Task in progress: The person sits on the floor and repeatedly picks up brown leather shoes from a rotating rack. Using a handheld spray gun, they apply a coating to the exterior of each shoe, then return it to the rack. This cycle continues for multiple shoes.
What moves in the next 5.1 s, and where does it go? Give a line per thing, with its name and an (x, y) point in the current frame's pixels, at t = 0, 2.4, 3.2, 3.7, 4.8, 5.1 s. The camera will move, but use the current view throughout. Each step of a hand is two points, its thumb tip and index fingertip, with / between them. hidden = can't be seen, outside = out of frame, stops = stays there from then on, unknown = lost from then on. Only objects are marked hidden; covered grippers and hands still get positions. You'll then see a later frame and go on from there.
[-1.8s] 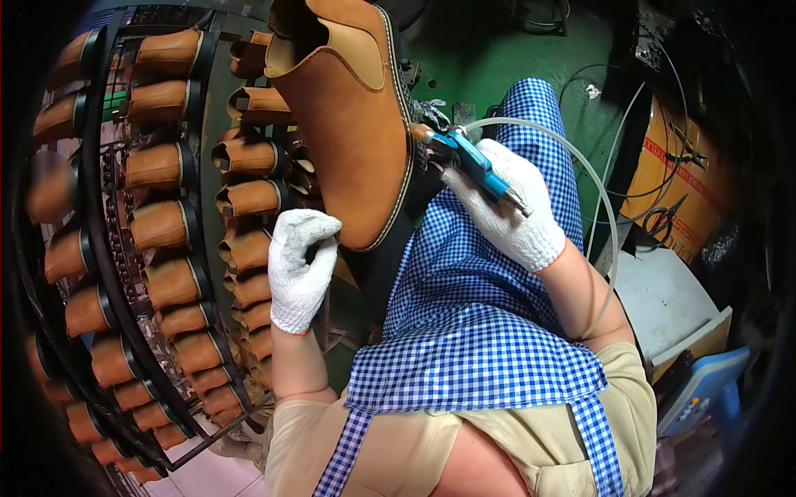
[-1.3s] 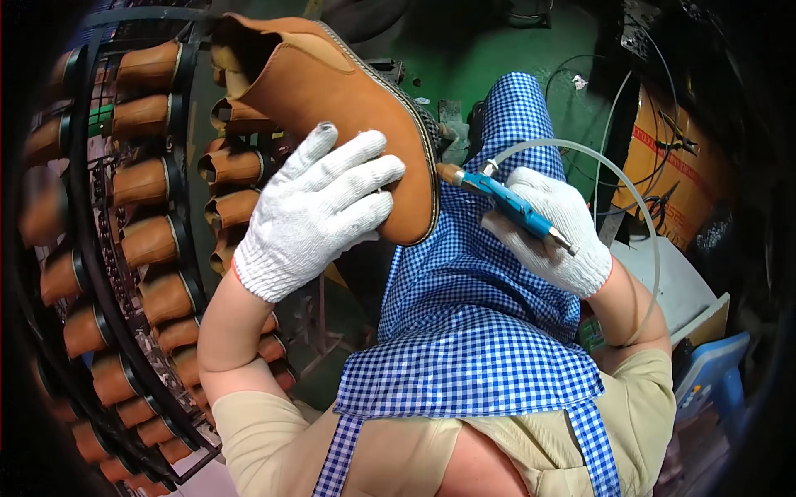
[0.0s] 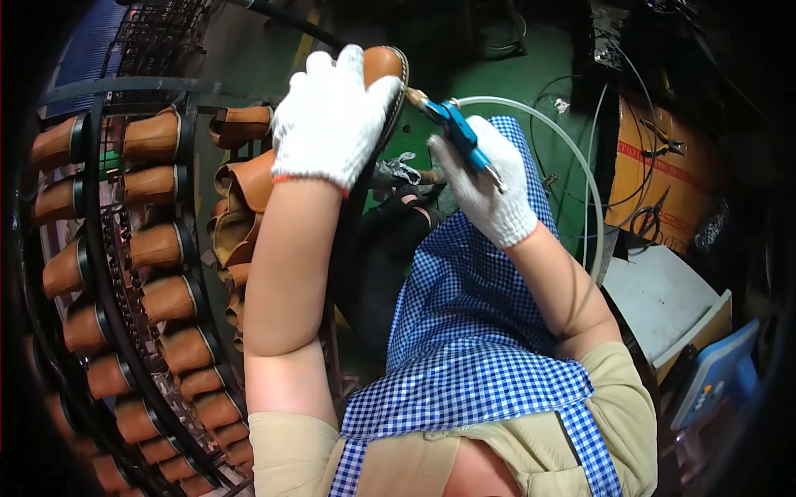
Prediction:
blue spray gun: (460, 134) (423, 113) (434, 88) (434, 95) (409, 111) (411, 120)
brown leather boot: (311, 143) (236, 428) (213, 476) (203, 475) (203, 475) hidden
brown leather boot: hidden (239, 446) (239, 446) (239, 446) (270, 459) (253, 344)
left hand: (391, 83)/(347, 56) (292, 461)/(285, 461) (220, 485)/(219, 492) (225, 473)/(229, 483) (317, 477)/(323, 487) (280, 399)/(266, 405)
right hand: (432, 146)/(443, 143) (407, 126)/(414, 103) (417, 104)/(425, 83) (417, 105)/(421, 71) (396, 132)/(408, 99) (396, 141)/(407, 134)

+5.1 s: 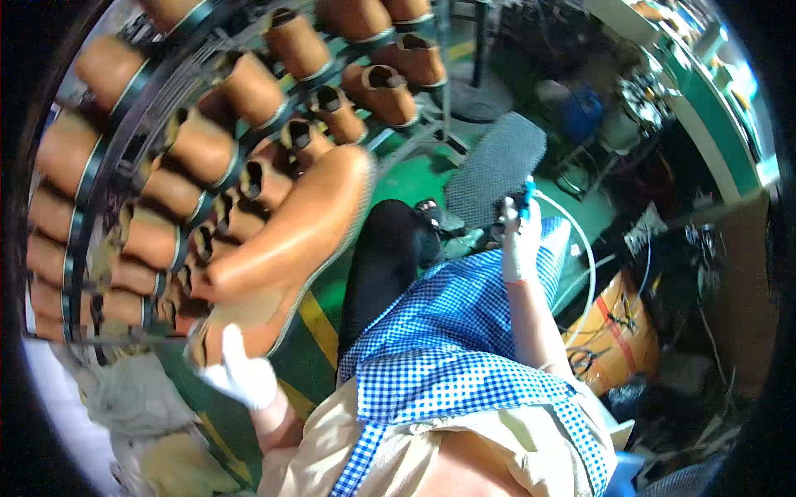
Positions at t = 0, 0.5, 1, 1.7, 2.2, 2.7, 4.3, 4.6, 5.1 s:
blue spray gun: (526, 199) (528, 226) (521, 239) (511, 261) (524, 292) (554, 281) (524, 214) (524, 222) (523, 259)
brown leather boot: (284, 255) (488, 152) (505, 155) (497, 164) (547, 182) (559, 194) (479, 149) (475, 154) (496, 162)
left hand: (227, 329)/(201, 322) (446, 190)/(415, 157) (418, 218)/(429, 191) (389, 214)/(429, 202) (480, 210)/(530, 200) (555, 193)/(566, 180) (406, 195)/(398, 151) (395, 234)/(389, 185) (415, 235)/(437, 208)
right hand: (505, 201)/(511, 203) (511, 235)/(519, 220) (503, 239)/(506, 241) (493, 261)/(503, 271) (504, 291)/(514, 296) (537, 275)/(544, 280) (507, 210)/(514, 212) (506, 216)/(513, 219) (507, 257)/(516, 258)

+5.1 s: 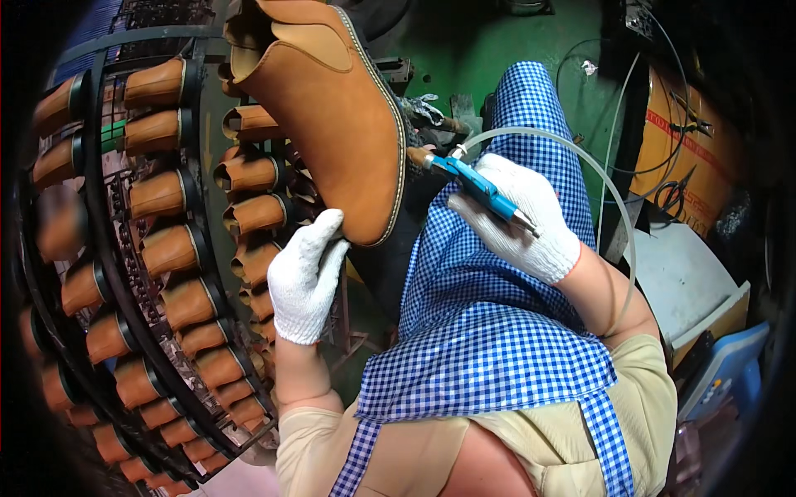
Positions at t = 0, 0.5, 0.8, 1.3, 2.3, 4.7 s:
blue spray gun: (478, 186) (527, 210) (545, 193) (530, 99) (409, 146) (448, 22)
brown leather boot: (333, 122) (338, 112) (352, 102) (328, 86) (341, 93) (250, 408)
left hand: (344, 249)/(334, 215) (381, 205)/(393, 174) (407, 173)/(406, 127) (431, 66)/(391, 39) (351, 11)/(303, 12) (272, 413)/(275, 420)
right hand: (452, 201)/(467, 193) (501, 228)/(525, 219) (520, 212)/(541, 202) (498, 109)/(510, 102) (387, 159)/(407, 147) (431, 37)/(439, 18)

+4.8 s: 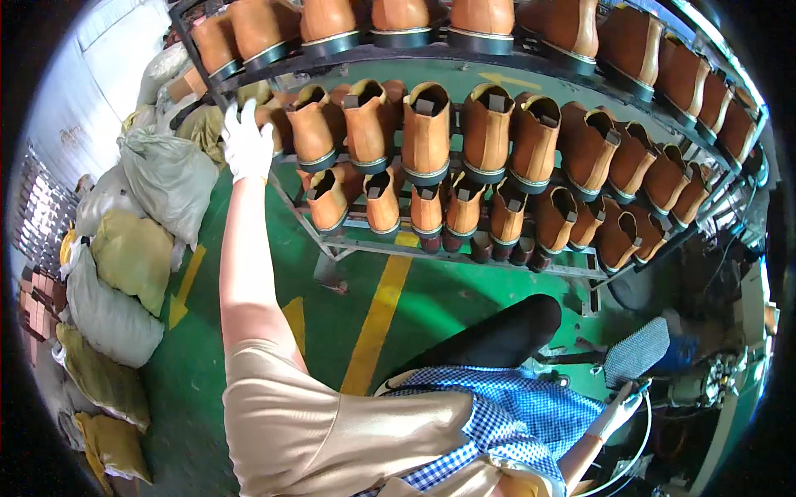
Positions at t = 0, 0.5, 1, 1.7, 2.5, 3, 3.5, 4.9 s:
blue spray gun: (636, 394) (633, 391) (623, 378) (606, 407) (600, 409) (590, 437) (623, 433) (609, 404)
brown leather boot: (313, 127) (301, 169) (541, 314) (640, 335) (637, 337) (652, 369) (659, 382) (625, 316)
left hand: (265, 119)/(252, 109) (271, 161)/(264, 168) (480, 318)/(487, 288) (604, 352)/(628, 353) (610, 337)/(630, 354) (642, 374)/(660, 391) (676, 384)/(690, 380) (579, 327)/(599, 326)
right hand: (632, 383)/(639, 381) (632, 382)/(639, 378) (619, 364)/(621, 367) (599, 403)/(600, 400) (597, 401)/(593, 406) (588, 425)/(585, 430) (623, 421)/(621, 421) (606, 396)/(608, 398)

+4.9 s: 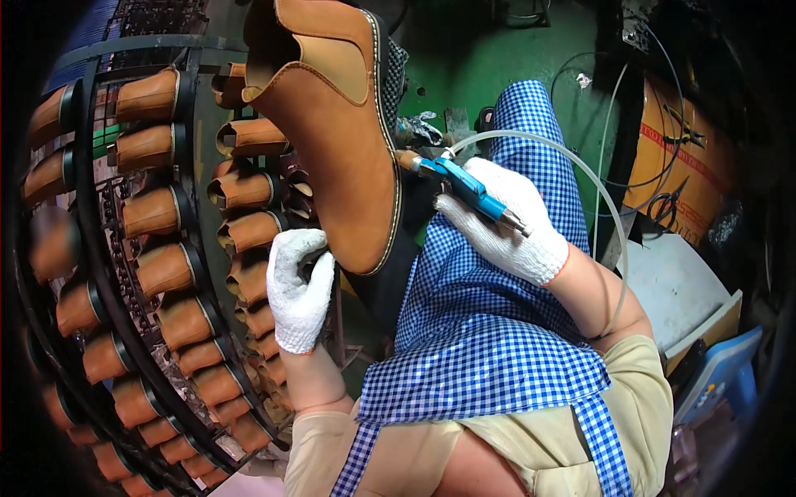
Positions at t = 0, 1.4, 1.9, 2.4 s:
blue spray gun: (465, 188) (550, 151) (494, 91) (434, 101)
brown leather boot: (333, 134) (329, 110) (317, 111) (340, 129)
left hand: (328, 260)/(318, 239) (429, 111)/(408, 52) (408, 42)/(355, 23) (353, 20)/(311, 37)
right hand: (441, 205)/(451, 193) (515, 162)/(525, 153) (458, 95)/(469, 94) (405, 117)/(421, 120)

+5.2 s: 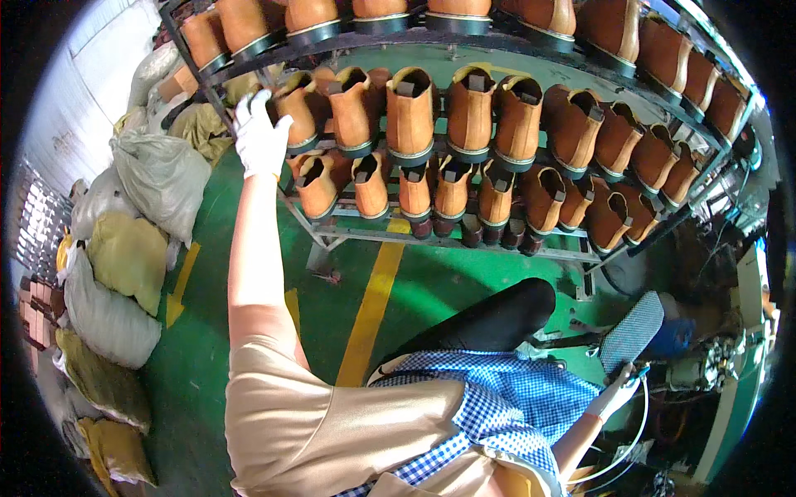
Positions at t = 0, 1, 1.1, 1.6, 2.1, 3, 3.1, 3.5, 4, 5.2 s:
blue spray gun: (636, 375) (647, 380) (650, 380) (475, 340) (600, 460) (471, 495) (464, 491) outside outside outside
brown leather boot: (353, 111) (314, 207) (314, 208) (296, 255) (289, 350) outside outside outside outside outside
brown leather boot: (409, 116) (388, 191) (388, 191) (377, 298) (409, 378) hidden hidden hidden hidden hidden
left hand: (373, 117)/(351, 94) (363, 187)/(350, 196) (358, 189)/(344, 196) (332, 242)/(314, 237) (271, 390)/(252, 382) outside outside outside outside outside
right hand: (632, 354)/(644, 357) (641, 371)/(649, 366) (642, 374)/(649, 369) (451, 350)/(475, 342) (592, 446)/(596, 438) (460, 491)/(472, 493) (456, 488)/(467, 491) outside outside outside

